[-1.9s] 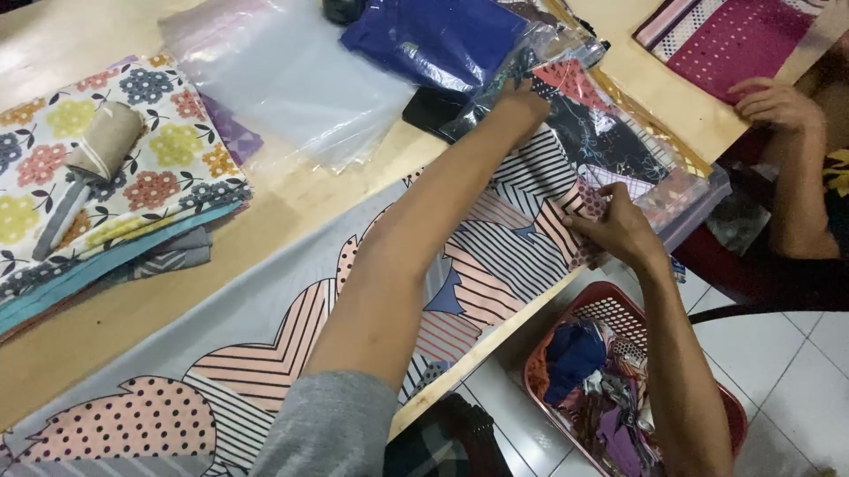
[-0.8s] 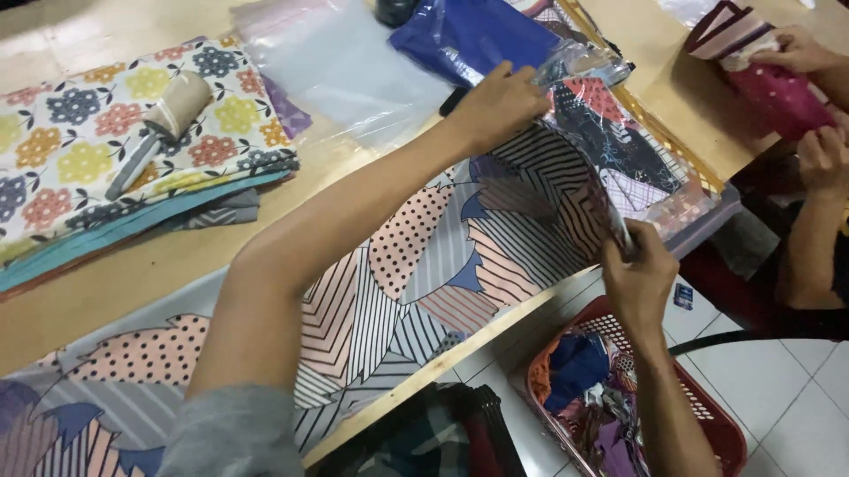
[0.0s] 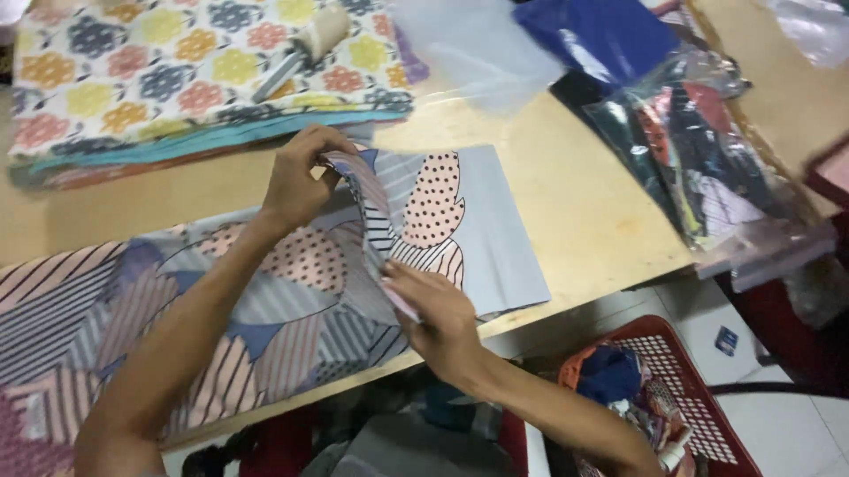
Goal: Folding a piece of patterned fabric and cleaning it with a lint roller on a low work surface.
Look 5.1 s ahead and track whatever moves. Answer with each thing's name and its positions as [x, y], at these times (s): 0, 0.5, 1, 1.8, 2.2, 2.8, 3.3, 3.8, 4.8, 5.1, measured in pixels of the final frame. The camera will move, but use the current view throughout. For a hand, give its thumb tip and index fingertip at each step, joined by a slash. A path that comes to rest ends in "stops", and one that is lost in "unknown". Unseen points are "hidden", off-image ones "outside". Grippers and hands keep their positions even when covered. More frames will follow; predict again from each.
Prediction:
grey and pink patterned fabric: [292, 291] [259, 295] [246, 299] [248, 297] [240, 304] [251, 301] [234, 320] [223, 329] stops
left hand: [340, 170]/[355, 153] [167, 231]/[189, 224] [72, 260]/[79, 252] outside/[7, 256] outside [49, 372]/[67, 368] [40, 397]/[57, 389] [18, 412]/[22, 417] [402, 180]/[375, 178] [389, 180]/[368, 175]
right hand: [398, 298]/[381, 276] [177, 381]/[162, 370] [64, 445]/[35, 420] [29, 455]/[8, 436] outside [216, 378]/[187, 341] [423, 332]/[399, 294] [438, 334]/[443, 297] [428, 332]/[437, 301] [427, 334]/[434, 302]

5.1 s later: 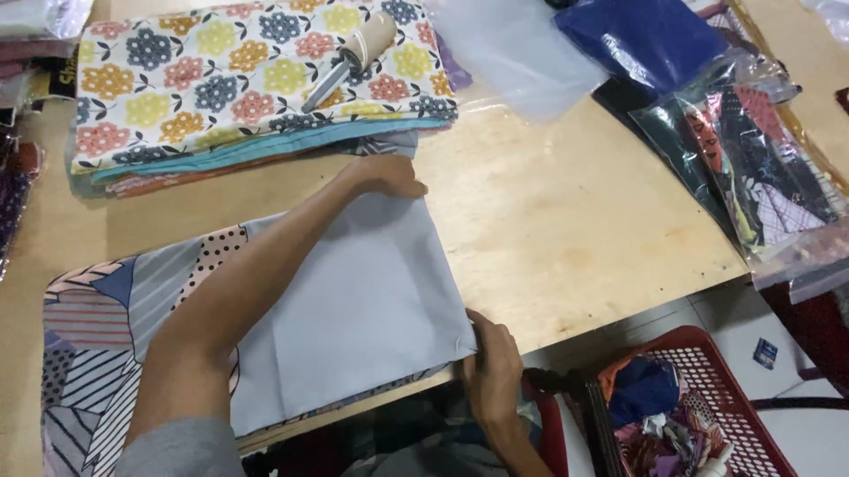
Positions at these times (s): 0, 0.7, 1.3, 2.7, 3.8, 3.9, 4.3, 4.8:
grey and pink patterned fabric: [265, 338] [276, 333] [264, 327] [274, 319] [296, 319] stops
left hand: [419, 189]/[397, 184] [425, 165]/[430, 164] [447, 167]/[436, 169] [165, 265]/[149, 256] [93, 266]/[85, 286] [96, 267]/[83, 286] [83, 265]/[74, 286] [121, 277]/[53, 270]
right hand: [463, 345]/[470, 313] [474, 348]/[477, 313] [485, 367]/[469, 341] [484, 347]/[480, 348] [405, 176]/[423, 188] [407, 173]/[427, 192] [410, 171]/[429, 192] [409, 192]/[419, 175]

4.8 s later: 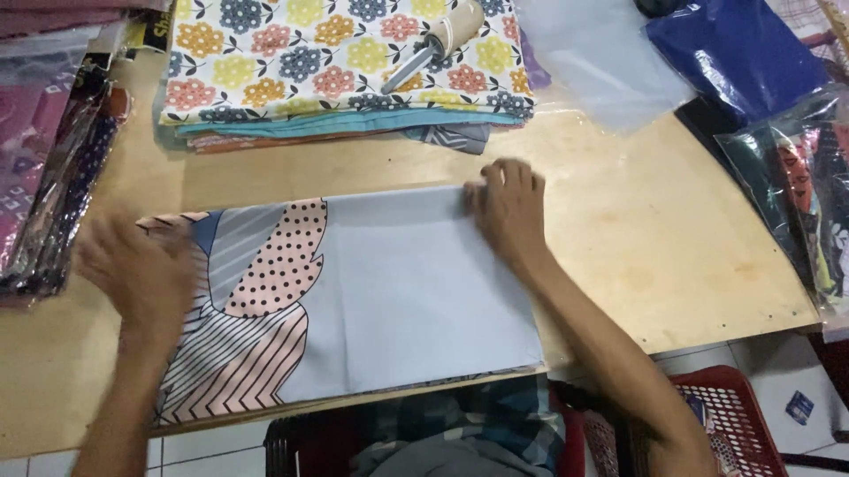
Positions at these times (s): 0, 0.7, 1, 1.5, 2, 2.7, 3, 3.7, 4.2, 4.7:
grey and pink patterned fabric: [338, 298] [331, 293] [331, 293] [322, 301] [342, 296] [444, 290] [454, 291] stops
left hand: [183, 228]/[125, 212] [207, 289]/[174, 251] [289, 227]/[260, 177] [512, 185]/[501, 181] [523, 165]/[507, 177] [630, 170]/[607, 179] [611, 202]/[611, 178] [395, 223]/[386, 184] [318, 218]/[312, 198] [396, 206]/[400, 190]
right hand: [470, 187]/[483, 171] [449, 320]/[464, 261] [476, 341]/[486, 287] [523, 294]/[528, 306] [535, 296]/[534, 311] [638, 300]/[647, 313] [632, 277]/[654, 259] [553, 237]/[559, 204] [562, 235]/[559, 204] [554, 213]/[562, 186]

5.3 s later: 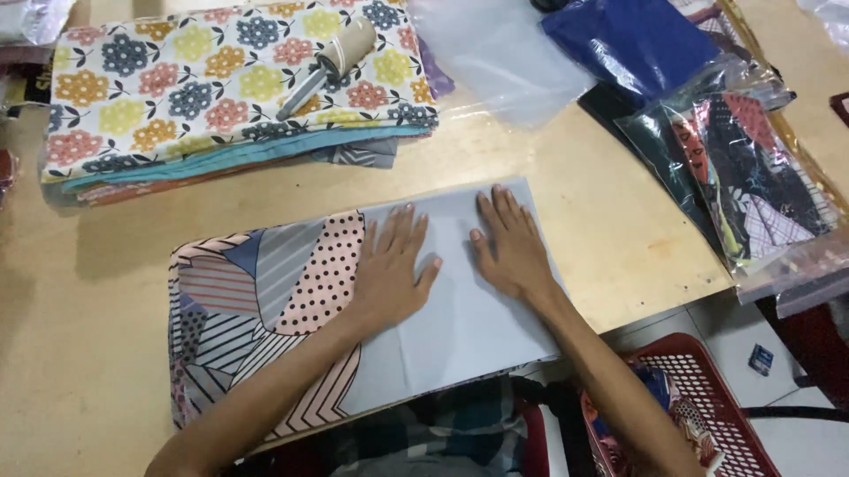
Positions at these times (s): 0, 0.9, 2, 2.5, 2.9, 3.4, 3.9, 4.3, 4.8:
left hand: [438, 260]/[424, 219] [394, 332]/[384, 282] [406, 334]/[385, 285] [265, 351]/[233, 312] [322, 336]/[281, 298] [266, 337]/[234, 294] [284, 248]/[274, 224] [287, 240]/[272, 231] [279, 224]/[265, 233]
right hand: [476, 230]/[482, 197] [476, 263]/[474, 228] [427, 317]/[432, 266] [490, 279]/[492, 239] [479, 284]/[489, 242] [480, 291]/[486, 247] [482, 199]/[485, 176] [479, 178]/[490, 183] [491, 166]/[503, 176]

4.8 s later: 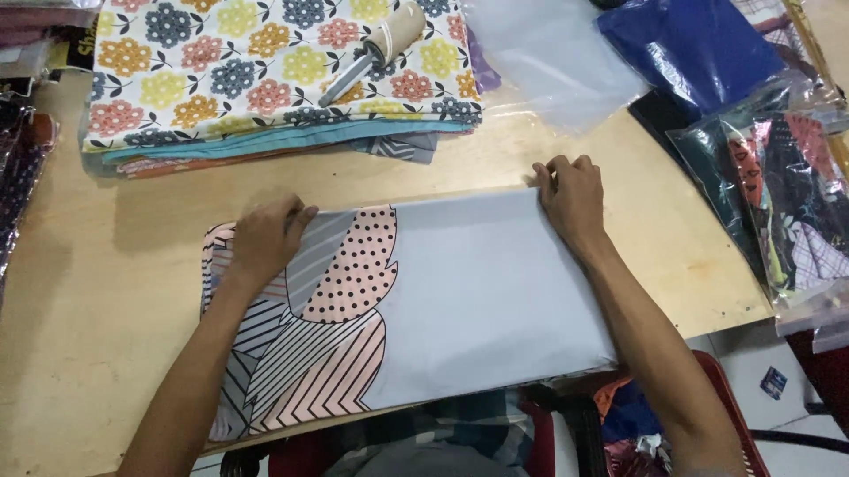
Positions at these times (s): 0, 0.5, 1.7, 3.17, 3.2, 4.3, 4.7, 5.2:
lint roller with grey handle: [381, 46] [381, 46] [381, 46] [381, 46] [381, 46] [392, 45] [417, 31] [415, 346]
left hand: [315, 208]/[299, 216] [391, 284]/[369, 261] [325, 359]/[301, 305] [319, 258]/[306, 215] [315, 257]/[302, 214] [271, 264]/[247, 211] [267, 266]/[245, 213] [333, 386]/[328, 308]
right hand: [537, 166]/[548, 177] [499, 241]/[509, 201] [519, 272]/[531, 227] [508, 236]/[529, 202] [508, 235]/[529, 201] [339, 70]/[368, 81] [396, 67]/[419, 73] [425, 410]/[426, 394]

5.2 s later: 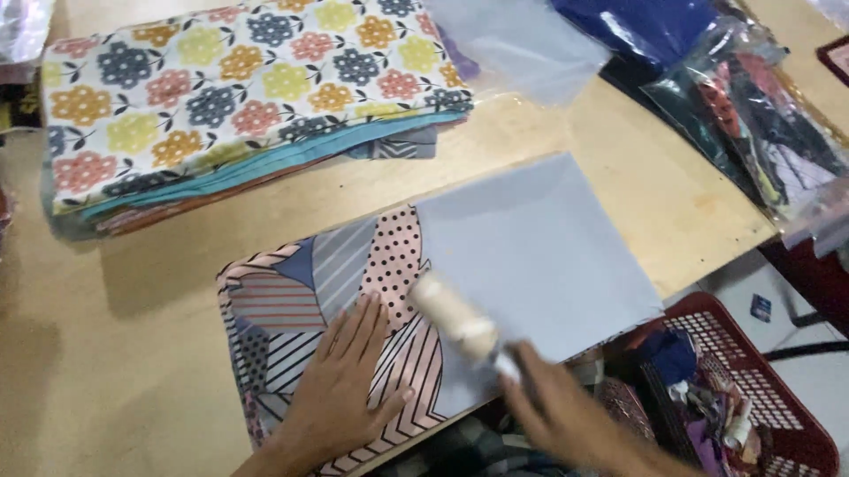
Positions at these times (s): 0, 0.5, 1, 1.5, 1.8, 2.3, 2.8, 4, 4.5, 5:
lint roller with grey handle: [467, 329] [446, 397] [471, 393] [587, 303] [639, 278] [652, 274] [650, 270] [679, 280] [630, 304] [655, 292]
left hand: [408, 384]/[383, 308] [413, 397]/[394, 312] [426, 401]/[398, 306] [376, 350]/[399, 316] [427, 400]/[399, 309] [426, 403]/[400, 308] [425, 406]/[401, 309] [421, 409]/[398, 313] [422, 416]/[399, 316] [421, 413]/[393, 318]
right hand: [501, 382]/[495, 369] [476, 444]/[482, 427] [488, 431]/[507, 415] [600, 338]/[609, 353] [645, 313]/[663, 331] [655, 307]/[669, 330] [655, 318]/[665, 334] [684, 314]/[692, 336] [644, 341]/[657, 340] [667, 325]/[678, 331]

